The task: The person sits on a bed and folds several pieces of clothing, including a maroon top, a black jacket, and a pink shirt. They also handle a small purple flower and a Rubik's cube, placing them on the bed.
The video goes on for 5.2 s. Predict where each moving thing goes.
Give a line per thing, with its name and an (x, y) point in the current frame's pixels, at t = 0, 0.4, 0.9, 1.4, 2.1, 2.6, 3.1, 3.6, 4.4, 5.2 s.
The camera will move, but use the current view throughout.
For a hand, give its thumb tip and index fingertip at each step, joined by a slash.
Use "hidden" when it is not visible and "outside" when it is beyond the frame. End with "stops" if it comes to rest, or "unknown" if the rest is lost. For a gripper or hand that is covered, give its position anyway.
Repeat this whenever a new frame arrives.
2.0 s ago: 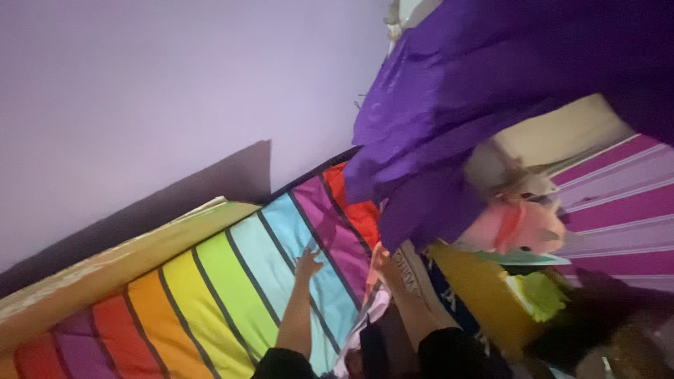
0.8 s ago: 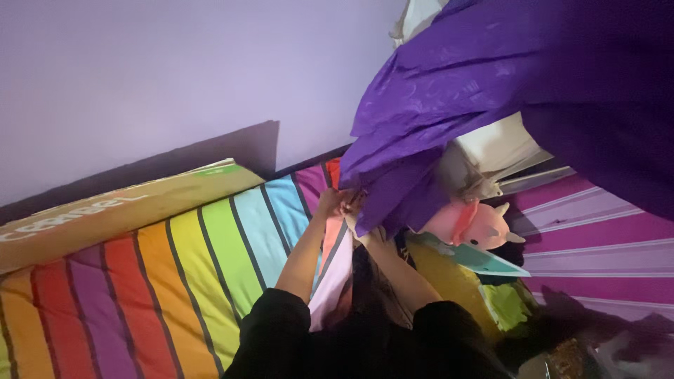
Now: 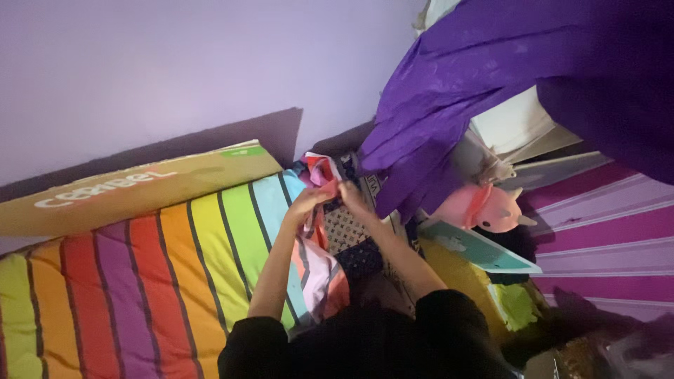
rainbow striped bedsheet: (168, 284) (167, 293) (171, 291) (172, 288) (165, 289) (154, 287) (151, 304) (161, 334) outside outside
left hand: (332, 196)/(333, 194) (332, 200)/(333, 196) (313, 170)/(317, 188) (305, 232)/(296, 226) (316, 197)/(321, 195) (302, 182)/(311, 177) (295, 198)/(297, 184) (325, 259)/(291, 250) (342, 336)/(327, 335) outside
right hand: (337, 183)/(330, 188) (333, 176)/(327, 176) (331, 185)/(323, 188) (328, 179)/(319, 165) (310, 171)/(304, 156) (305, 209)/(301, 199) (315, 210)/(312, 191) (310, 215)/(313, 201) (322, 254)/(319, 238) (269, 332)/(256, 321)

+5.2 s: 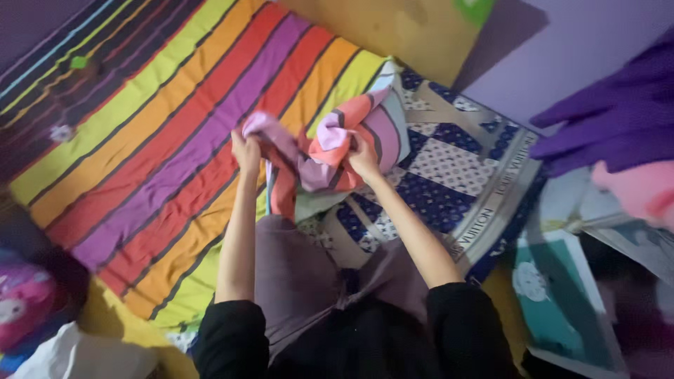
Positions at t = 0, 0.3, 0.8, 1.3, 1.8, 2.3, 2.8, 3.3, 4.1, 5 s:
rainbow striped bedsheet: (195, 153) (161, 150) (195, 130) (205, 124) (203, 111) (203, 98) (207, 103) (218, 108) (232, 105) (257, 101)
left hand: (249, 134)/(244, 131) (257, 111)/(256, 88) (343, 153)/(330, 126) (270, 194)/(256, 174) (266, 185)/(253, 184) (278, 157)/(266, 137) (338, 173)/(332, 146) (379, 206)/(387, 198) (354, 143)/(357, 142) (397, 142)/(393, 149)
right hand: (342, 148)/(342, 131) (302, 152)/(314, 123) (359, 142)/(365, 137) (392, 133)/(394, 128) (359, 139)/(372, 126) (315, 177)/(319, 144) (330, 161)/(329, 149) (396, 165)/(411, 153) (405, 169)/(408, 164) (400, 196)/(400, 193)

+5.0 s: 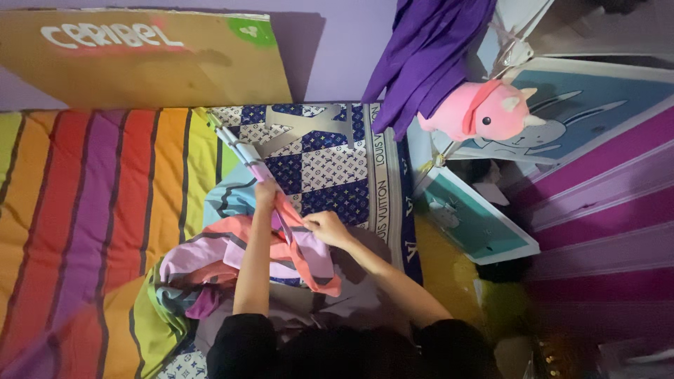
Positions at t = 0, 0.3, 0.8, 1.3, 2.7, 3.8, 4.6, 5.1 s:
rainbow striped bedsheet: (100, 232) (92, 236) (90, 243) (70, 260) (6, 293) outside outside (38, 314)
left hand: (275, 175)/(276, 183) (257, 191)/(257, 193) (241, 200)/(247, 199) (219, 221)/(227, 222) (212, 285)/(195, 274) (14, 331)/(13, 333) outside outside
right hand: (305, 224)/(303, 221) (299, 242)/(296, 237) (297, 256)/(293, 251) (291, 241)/(285, 234) (238, 245)/(246, 205) (108, 231)/(95, 209) (151, 343)/(135, 341) outside

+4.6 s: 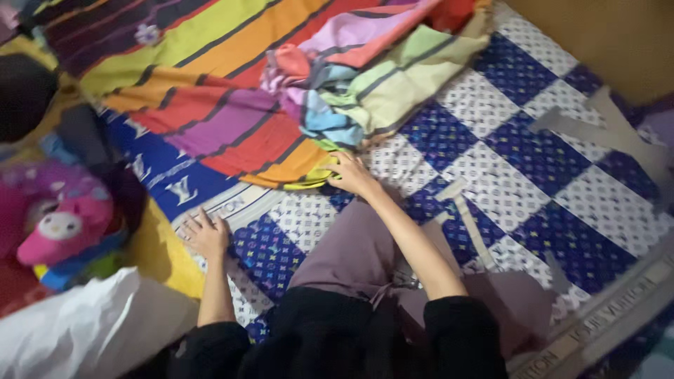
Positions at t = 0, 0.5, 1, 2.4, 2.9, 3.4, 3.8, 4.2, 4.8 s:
rainbow striped bedsheet: (263, 74) (295, 75) (283, 58) (281, 39) (281, 36) (254, 8) (261, 12) (258, 4) (258, 4)
left hand: (219, 212)/(197, 202) (219, 216)/(194, 207) (213, 203)/(179, 198) (214, 205)/(184, 198) (216, 203)/(186, 195) (216, 193)/(185, 186) (208, 178)/(175, 172) (197, 167)/(171, 176) (205, 57)/(186, 37)
right hand: (331, 181)/(323, 168) (285, 206)/(285, 195) (270, 121)/(266, 120) (340, 134)/(352, 107) (344, 68)/(341, 56) outside (272, 34)/(272, 16) (270, 26)/(273, 16) (253, 21)/outside

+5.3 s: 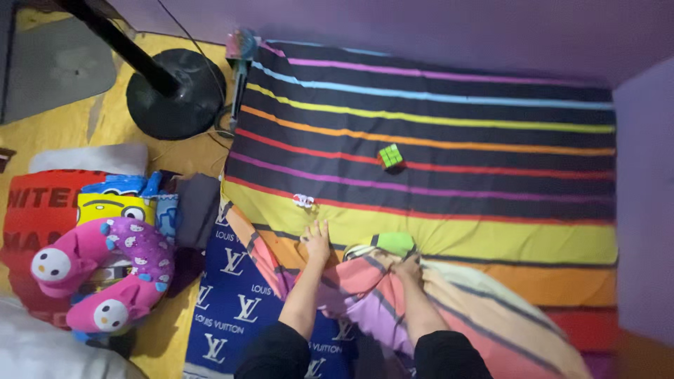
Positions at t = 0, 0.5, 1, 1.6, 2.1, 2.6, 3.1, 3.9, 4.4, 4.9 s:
left hand: (325, 235)/(327, 211) (324, 239)/(327, 214) (318, 244)/(323, 214) (322, 235)/(320, 213) (323, 241)/(322, 221) (303, 291)/(304, 281) (295, 288)/(292, 276) (296, 283)/(292, 268) (276, 245)/(271, 233) (273, 251)/(273, 250)
right hand: (386, 262)/(425, 248) (393, 259)/(422, 247) (400, 252)/(422, 245) (398, 245)/(413, 243) (402, 254)/(411, 250) (375, 286)/(387, 277) (305, 284)/(311, 269) stops

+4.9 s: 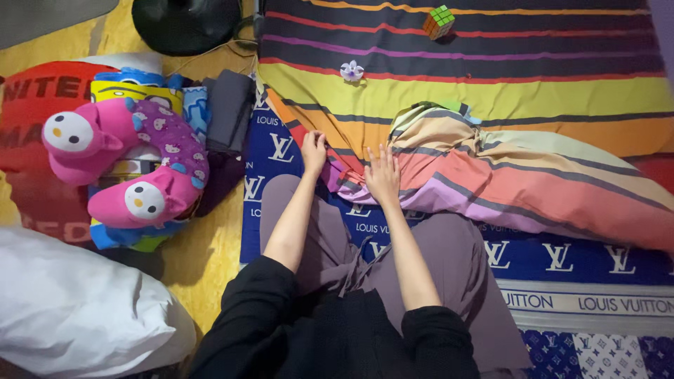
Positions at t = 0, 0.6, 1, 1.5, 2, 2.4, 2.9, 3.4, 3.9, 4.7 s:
small purple flower clip: (352, 72) (352, 72) (352, 72) (352, 72) (352, 72) (352, 72) (352, 71) (373, 94) (415, 150) (427, 153)
left hand: (322, 134)/(322, 135) (346, 145)/(347, 141) (339, 148)/(342, 145) (332, 150)/(338, 150) (334, 153)/(331, 150) (348, 127)/(345, 125) (350, 76)/(349, 56) (362, 90)/(367, 92) (421, 139)/(416, 142) (467, 82)/(472, 73)
right hand: (367, 168)/(371, 149) (361, 147)/(359, 143) (348, 147)/(348, 146) (347, 149)/(344, 150) (340, 147)/(338, 143) (375, 152)/(371, 148) (379, 160)/(378, 165) (380, 155)/(373, 158) (418, 146)/(414, 140) (434, 152)/(429, 155)

